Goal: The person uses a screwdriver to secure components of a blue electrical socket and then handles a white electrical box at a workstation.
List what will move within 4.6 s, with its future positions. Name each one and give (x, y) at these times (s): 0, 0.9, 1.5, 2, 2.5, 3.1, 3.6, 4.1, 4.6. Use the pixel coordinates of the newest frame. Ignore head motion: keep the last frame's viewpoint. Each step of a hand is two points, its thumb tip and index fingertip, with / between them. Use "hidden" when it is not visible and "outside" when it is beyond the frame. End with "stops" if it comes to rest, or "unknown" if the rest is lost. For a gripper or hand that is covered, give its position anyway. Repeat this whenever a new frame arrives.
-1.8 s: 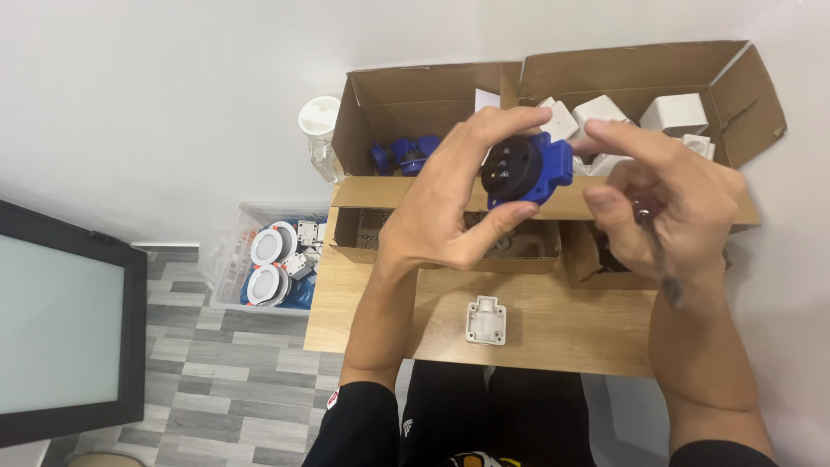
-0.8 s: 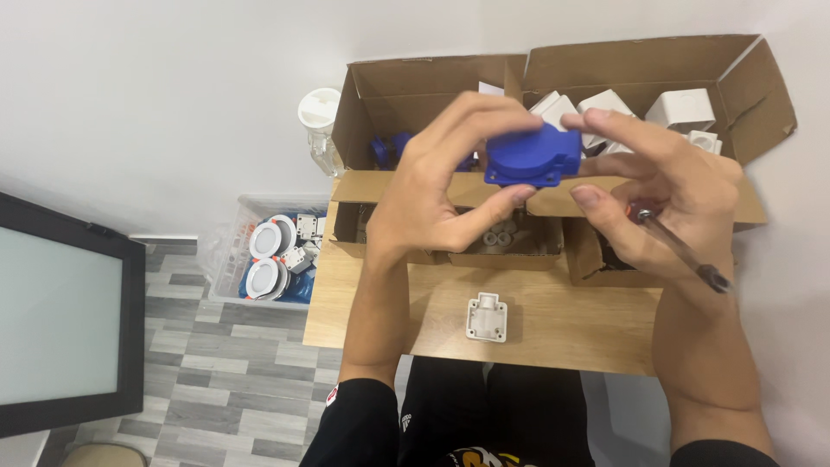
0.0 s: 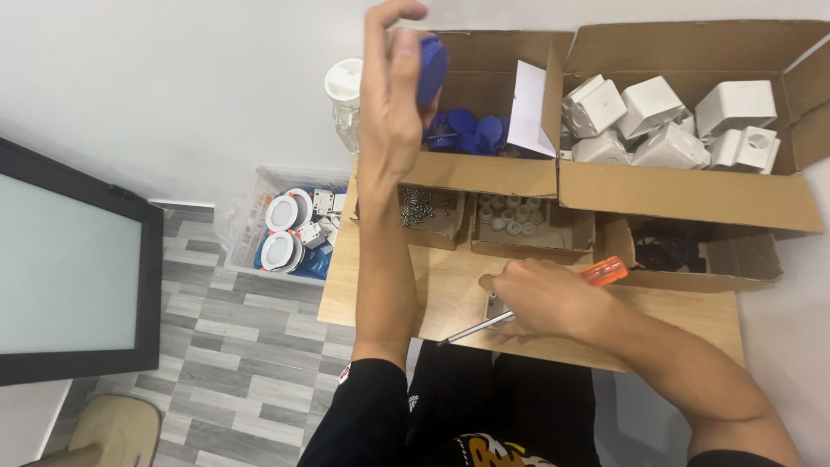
blue electrical socket: (429, 70) (458, 78) (464, 100) (469, 119) stops
white electrical box: (497, 309) (548, 302) (619, 249) (677, 263) (662, 246) (653, 244) (648, 243) (640, 243) (641, 243)
orange-handled screwdriver: (538, 305) (600, 313) (684, 306) (719, 324) (712, 317) (694, 314) (686, 316) (676, 319) (674, 320)
left hand: (405, 40)/(422, 20) (492, 102)/(494, 70) (557, 162)/(557, 106) (605, 265)/(655, 157) (593, 260)/(644, 142) (593, 254)/(655, 179) (599, 250)/(655, 181) (588, 255)/(653, 184) (592, 255)/(658, 176)
right hand: (500, 345)/(497, 295) (554, 334)/(554, 287) (613, 279)/(638, 214) (612, 288)/(693, 226) (609, 275)/(691, 228) (600, 262)/(690, 252) (592, 261)/(698, 252) (590, 266)/(692, 257) (596, 266)/(691, 263)

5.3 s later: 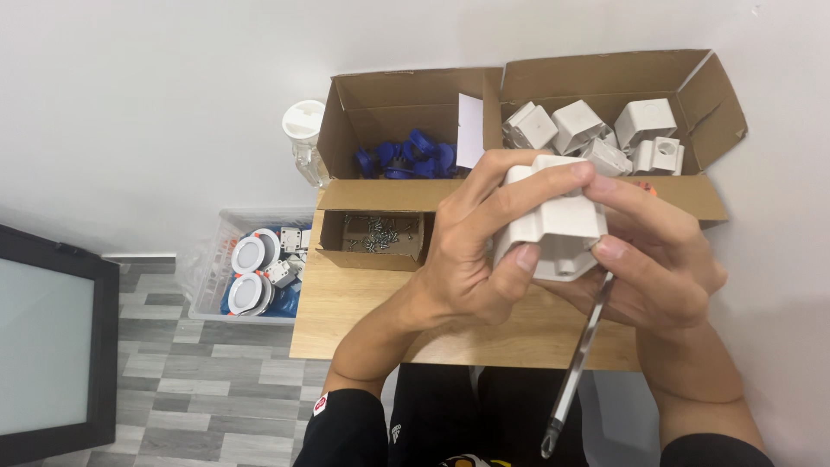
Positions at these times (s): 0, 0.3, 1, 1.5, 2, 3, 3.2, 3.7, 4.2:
white electrical box: (550, 219) (542, 213) (536, 209) (535, 205) (533, 205) (533, 202) (533, 202) (538, 189) (541, 190)
orange-handled screwdriver: (600, 298) (584, 294) (576, 291) (573, 288) (570, 288) (572, 284) (573, 283) (594, 263) (607, 264)
left hand: (529, 244)/(572, 174) (523, 234)/(570, 171) (506, 232)/(564, 172) (501, 222)/(564, 166) (498, 228)/(563, 169) (499, 222)/(563, 164) (503, 218)/(561, 162) (492, 215)/(551, 120) (494, 208)/(544, 119)
right hand: (544, 241)/(605, 244) (532, 248)/(594, 235) (515, 244)/(581, 231) (531, 223)/(578, 229) (528, 229)/(575, 229) (535, 214)/(573, 227) (537, 223)/(576, 227) (521, 235)/(587, 191) (536, 243)/(597, 172)

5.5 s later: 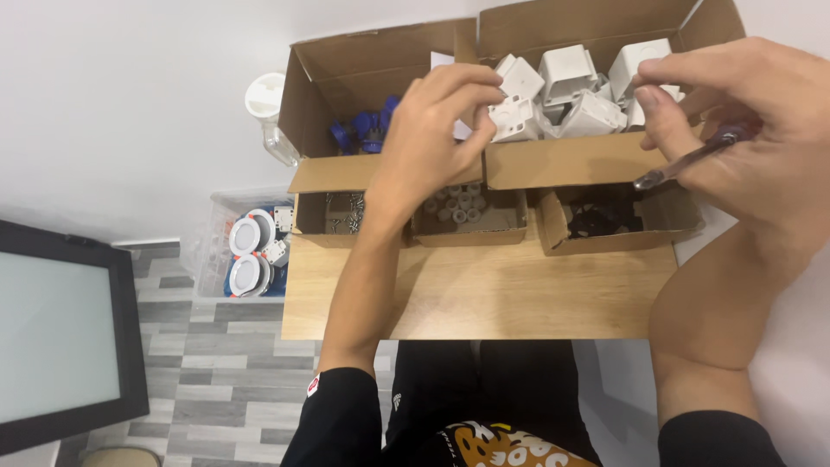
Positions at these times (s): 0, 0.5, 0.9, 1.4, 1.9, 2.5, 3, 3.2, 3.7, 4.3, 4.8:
orange-handled screwdriver: (707, 149) (557, 254) (490, 300) (522, 293) (552, 282) (529, 282) (542, 284) stops
assembled white box with blue socket: hidden hidden hidden hidden hidden (225, 292) (407, 349) (436, 331) (453, 319) stops
small white round plug: hidden hidden hidden hidden hidden hidden (399, 348) (431, 326) (446, 316) stops

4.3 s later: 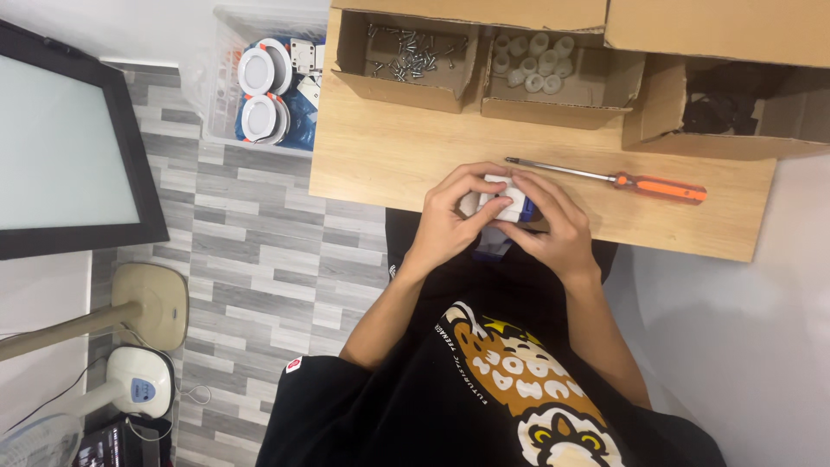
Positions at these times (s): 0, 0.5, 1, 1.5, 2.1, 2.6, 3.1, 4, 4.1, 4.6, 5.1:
orange-handled screwdriver: (607, 179) (607, 179) (607, 179) (607, 179) (607, 179) (607, 179) (609, 181) (637, 250) (634, 246) stops
assembled white box with blue socket: (507, 201) (504, 198) (505, 198) (505, 199) (508, 200) (507, 200) (512, 189) (504, 177) stops
small white round plug: (496, 195) (496, 194) (495, 194) (497, 194) (497, 189) (528, 84) hidden hidden hidden hidden hidden
left hand: (511, 201)/(508, 187) (517, 202)/(497, 189) (498, 206)/(493, 189) (496, 206)/(490, 191) (508, 200)/(500, 194) (534, 92)/(521, 97) (539, 200)/(530, 173) (525, 204)/(514, 169) stops
right hand: (495, 215)/(514, 177) (492, 213)/(515, 176) (492, 211)/(515, 174) (494, 213)/(514, 175) (494, 212)/(516, 176) (488, 226)/(519, 180) (637, 194)/(658, 182) (708, 265)/(714, 251) (702, 260)/(709, 248) (691, 260)/(695, 249) (665, 268)/(684, 255)

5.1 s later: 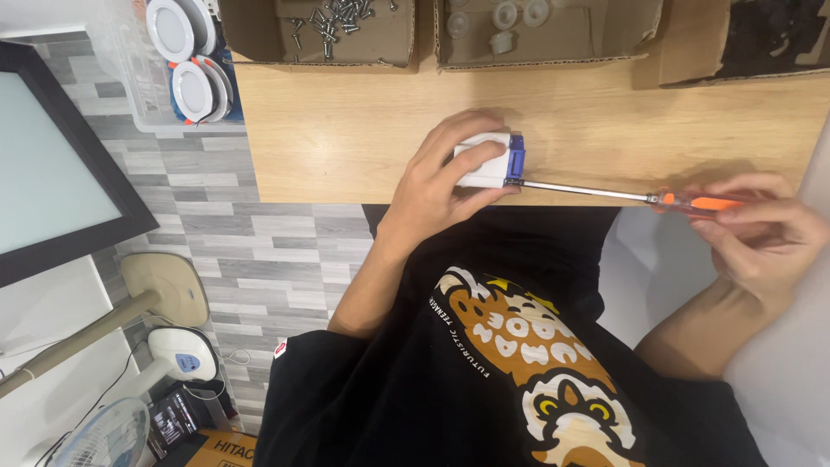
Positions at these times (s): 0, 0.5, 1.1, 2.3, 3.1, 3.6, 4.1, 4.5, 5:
right hand: (698, 225)/(723, 208) (703, 214)/(719, 203) (703, 210)/(713, 197) (706, 196)/(705, 190) (703, 211)/(724, 194) (712, 202)/(721, 191) (727, 200)/(709, 187) (704, 219)/(734, 204) (713, 210)/(729, 199)

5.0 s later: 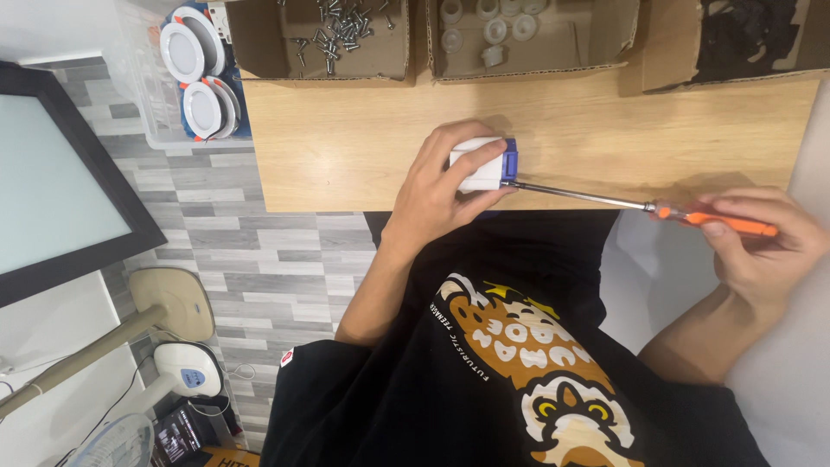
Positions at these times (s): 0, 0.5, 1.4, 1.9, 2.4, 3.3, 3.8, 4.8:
orange-handled screwdriver: (647, 206) (645, 204) (698, 184) (708, 165) (703, 183) (644, 182) (635, 187) (624, 198)
left hand: (515, 187)/(502, 142) (517, 186)/(502, 143) (485, 175)/(493, 170) (386, 69)/(368, 63) (515, 204)/(491, 141) (488, 179)/(491, 154) stops
right hand: (705, 213)/(721, 202) (698, 218)/(703, 200) (758, 207)/(756, 178) (751, 204)/(785, 188) (797, 205)/(807, 189) (733, 190)/(745, 177) (724, 189)/(705, 180) (689, 192)/(690, 177)

